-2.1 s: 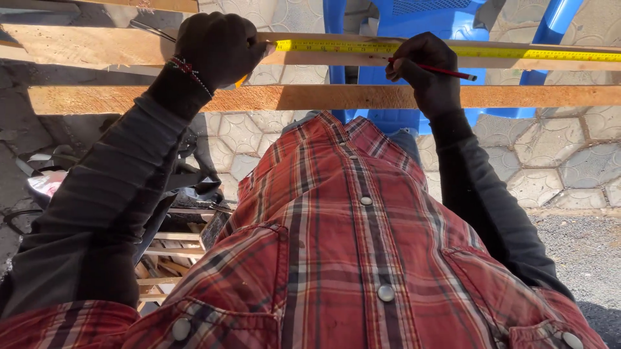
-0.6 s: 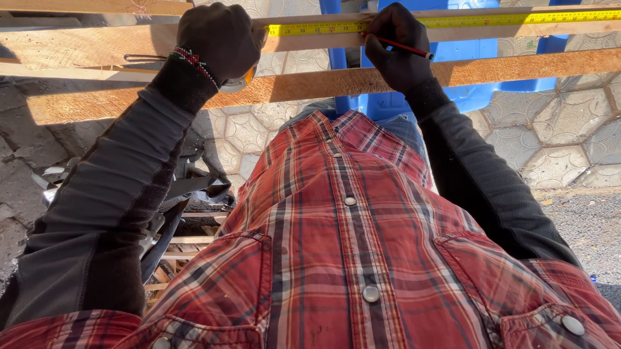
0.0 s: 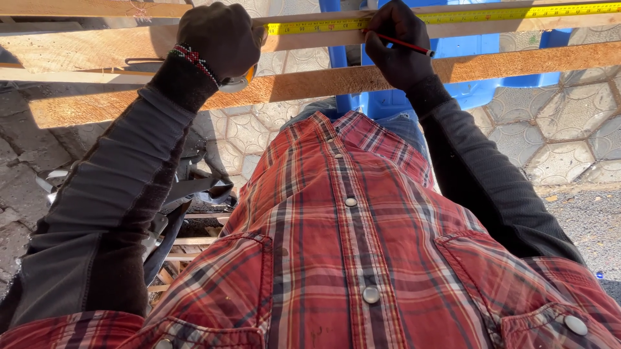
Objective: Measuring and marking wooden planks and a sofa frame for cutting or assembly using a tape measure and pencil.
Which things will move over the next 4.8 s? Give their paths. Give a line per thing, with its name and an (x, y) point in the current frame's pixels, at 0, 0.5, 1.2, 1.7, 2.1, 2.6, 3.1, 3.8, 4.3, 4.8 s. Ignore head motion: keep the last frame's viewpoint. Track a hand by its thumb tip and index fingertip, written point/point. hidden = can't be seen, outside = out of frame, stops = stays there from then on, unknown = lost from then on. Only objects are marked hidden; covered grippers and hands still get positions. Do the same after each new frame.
red pencil: (398, 42) (398, 41) (400, 40) (406, 35) (406, 40) (406, 37) (404, 47) (406, 92) (403, 90) (403, 95)
left hand: (263, 28)/(233, 33) (263, 28)/(233, 35) (261, 25)/(237, 33) (266, 26)/(239, 30) (268, 26)/(240, 28) (266, 26)/(240, 32) (271, 36)/(243, 41) (265, 31)/(239, 39) stops
right hand: (369, 32)/(375, 31) (369, 35)/(373, 35) (370, 32)/(374, 33) (374, 31)/(378, 33) (375, 44)/(378, 43) (374, 32)/(377, 33) (375, 51)/(375, 51) (376, 99)/(377, 98) (373, 102)/(374, 100) (369, 98)/(368, 105)

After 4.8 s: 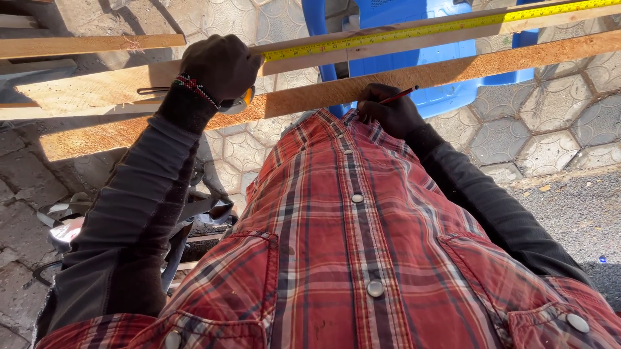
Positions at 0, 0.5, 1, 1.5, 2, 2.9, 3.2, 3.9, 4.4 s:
yellow and black tape measure: (239, 101) (224, 112) (246, 156) (343, 184) (372, 164) (357, 215) (389, 261) outside outside
red pencil: (391, 99) (438, 79) (548, 81) (563, 127) (576, 167) (391, 286) (387, 319) outside outside
left hand: (257, 54)/(233, 58) (272, 79)/(267, 92) (294, 162)/(294, 147) (368, 180)/(373, 177) (394, 165)/(394, 160) (363, 240)/(356, 228) (388, 268)/(382, 260) outside outside
right hand: (360, 104)/(360, 111) (420, 50)/(393, 70) (528, 46)/(522, 52) outside (574, 135)/(570, 131) (394, 276)/(395, 268) (402, 319)/(399, 299) outside outside

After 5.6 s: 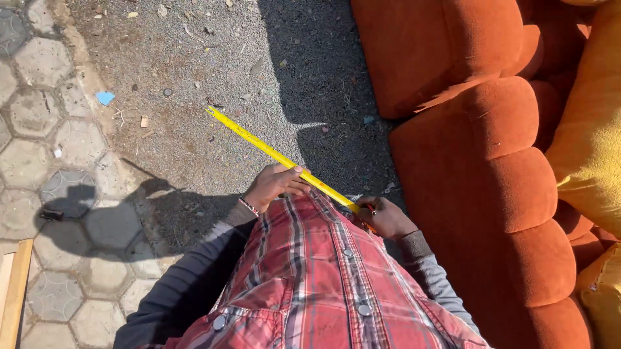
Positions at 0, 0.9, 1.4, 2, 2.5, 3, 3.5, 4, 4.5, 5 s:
yellow and black tape measure: (365, 222) outside outside outside outside outside outside outside outside outside
red pencil: (371, 209) outside outside outside outside outside outside outside outside outside
left hand: (301, 169)/(309, 173) outside outside outside outside outside outside outside outside outside
right hand: (358, 215)/(352, 213) outside outside outside outside outside outside outside outside outside

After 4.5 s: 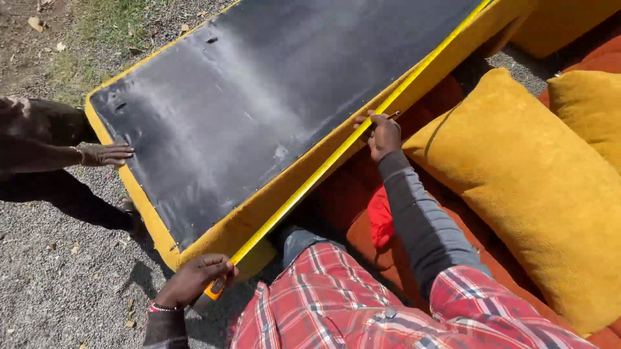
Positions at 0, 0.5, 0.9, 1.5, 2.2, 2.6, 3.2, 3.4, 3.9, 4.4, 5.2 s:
yellow and black tape measure: (214, 289) (252, 161) (277, 138) (285, 123) (286, 123) (287, 131) (289, 130) (288, 131) (294, 130) (295, 130) (296, 139)
red pencil: (388, 117) (395, 57) (402, 43) (411, 37) (400, 53) (385, 63) (385, 60) (385, 61) (387, 60) stops
left hand: (232, 262)/(237, 279) (268, 146)/(271, 155) (288, 127)/(293, 136) (299, 109)/(302, 117) (299, 110)/(302, 117) (299, 117)/(301, 124) (299, 117)/(300, 124) (297, 117)/(300, 124) (304, 113)/(306, 121) (307, 116)/(310, 124) (305, 123)/(308, 131)
right hand: (374, 116)/(369, 112) (387, 53)/(386, 53) (398, 37)/(398, 41) (407, 30)/(406, 35) (390, 47)/(411, 42) (385, 64)/(387, 58) (385, 58)/(390, 52) (385, 60)/(389, 53) (387, 59)/(391, 50) (391, 56)/(393, 48) (389, 62)/(390, 54)

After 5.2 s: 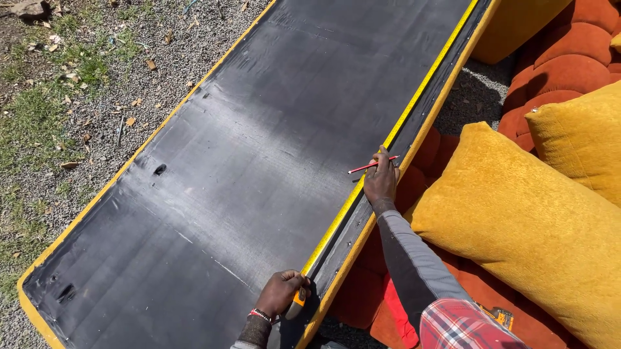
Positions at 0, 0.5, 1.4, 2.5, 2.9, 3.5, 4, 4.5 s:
yellow and black tape measure: (297, 302) (287, 309) outside outside outside outside outside outside
red pencil: (374, 165) (370, 164) (269, 311) outside outside outside outside outside
left hand: (302, 275)/(308, 287) (292, 283)/(297, 293) outside outside outside outside outside outside
right hand: (373, 166)/(372, 157) (371, 165)/(369, 158) (263, 306)/(263, 296) outside outside outside outside outside

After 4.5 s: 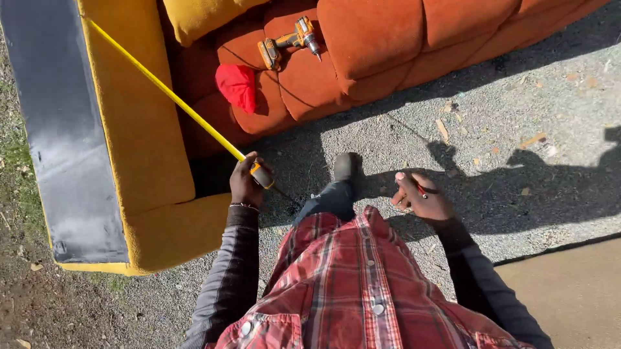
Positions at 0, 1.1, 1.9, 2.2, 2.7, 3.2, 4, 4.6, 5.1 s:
yellow and black tape measure: (261, 175) outside outside outside outside outside hidden hidden hidden
red pencil: (419, 188) hidden hidden hidden outside outside hidden hidden hidden
left hand: (254, 156)/(253, 154) outside outside outside outside outside unknown
right hand: (396, 176)/(399, 196) outside outside outside outside outside unknown

